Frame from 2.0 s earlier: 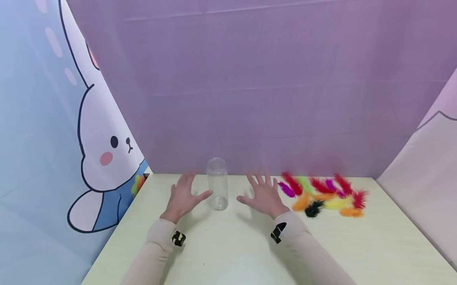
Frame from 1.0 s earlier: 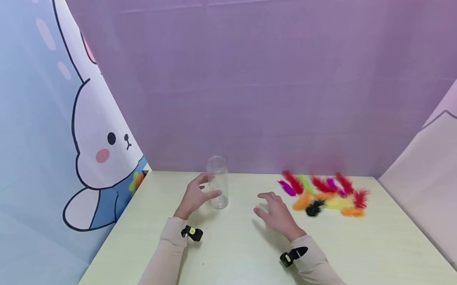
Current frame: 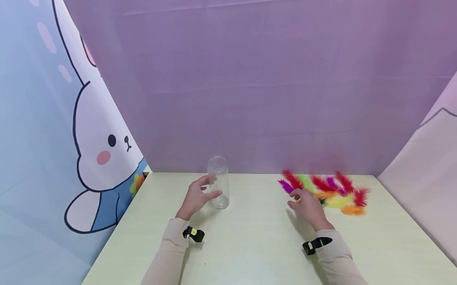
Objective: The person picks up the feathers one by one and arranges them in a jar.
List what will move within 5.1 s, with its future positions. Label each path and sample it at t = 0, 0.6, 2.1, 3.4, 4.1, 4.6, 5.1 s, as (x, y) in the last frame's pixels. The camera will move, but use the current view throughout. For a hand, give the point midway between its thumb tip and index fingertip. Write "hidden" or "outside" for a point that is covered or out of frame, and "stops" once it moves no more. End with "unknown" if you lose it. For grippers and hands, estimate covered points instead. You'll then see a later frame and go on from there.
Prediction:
orange feather: (303, 201) (303, 201) (297, 203) (297, 200) (294, 198) (289, 198) (288, 200)
right hand: (288, 200) (292, 208) (294, 199) (294, 204) (294, 191) (292, 187) (290, 187)

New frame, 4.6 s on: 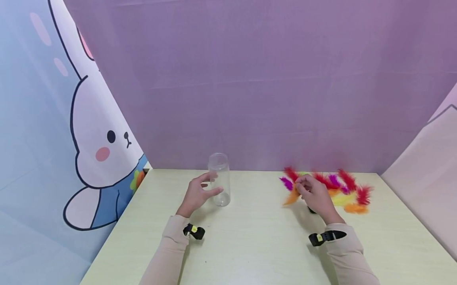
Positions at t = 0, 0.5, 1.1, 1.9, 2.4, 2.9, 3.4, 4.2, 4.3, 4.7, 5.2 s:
orange feather: (292, 197) (291, 199) (280, 191) (271, 180) (266, 170) (255, 160) (244, 152) (232, 151) (231, 151) (226, 156) (222, 161)
right hand: (295, 185) (292, 185) (291, 181) (284, 175) (279, 164) (268, 154) (259, 146) (243, 145) (242, 146) (236, 149) (231, 153)

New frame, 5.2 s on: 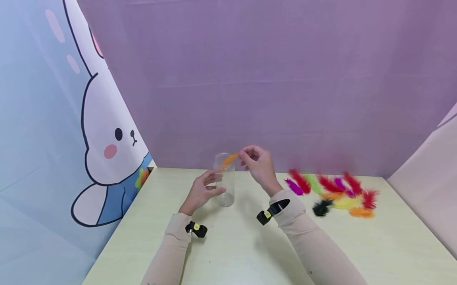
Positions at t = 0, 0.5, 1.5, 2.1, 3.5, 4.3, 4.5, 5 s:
orange feather: (228, 161) (228, 165) (224, 192) stops
right hand: (238, 153) (235, 155) (246, 169) (275, 185) (315, 212) stops

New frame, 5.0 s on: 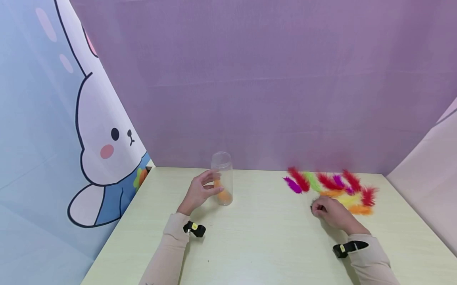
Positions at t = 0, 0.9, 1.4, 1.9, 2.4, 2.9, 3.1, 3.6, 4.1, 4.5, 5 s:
black feather: (314, 207) (317, 205) (318, 208) (311, 205) (306, 198) (301, 194) (301, 192) (298, 185) (291, 177) (283, 172) (273, 167)
right hand: (313, 214) (314, 199) (312, 196) (313, 194) (314, 191) (312, 189) (312, 186) (310, 180) (305, 173) (297, 168) (288, 164)

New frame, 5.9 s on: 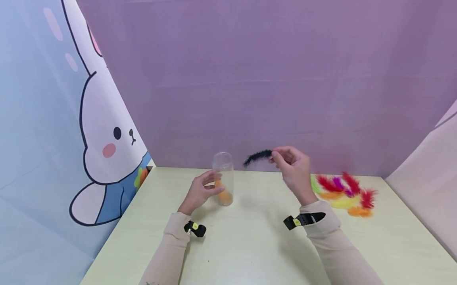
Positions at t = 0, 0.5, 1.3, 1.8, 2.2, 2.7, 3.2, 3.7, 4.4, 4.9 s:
black feather: (258, 156) (248, 150) (237, 150) (235, 155) (232, 157) (229, 160) (228, 165) (226, 195) stops
right hand: (271, 153) (261, 147) (247, 146) (241, 150) (237, 151) (233, 154) (230, 156) (234, 159) (269, 175) (298, 179)

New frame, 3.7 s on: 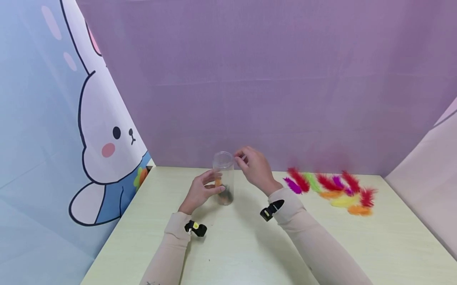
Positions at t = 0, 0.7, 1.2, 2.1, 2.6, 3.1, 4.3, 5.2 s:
red feather: (299, 179) (299, 179) (299, 179) (299, 179) (299, 179) (299, 177) (298, 176) (303, 169)
right hand: (234, 159) (269, 175) (298, 178) (307, 187) (307, 193) (306, 196) (307, 195) (311, 174)

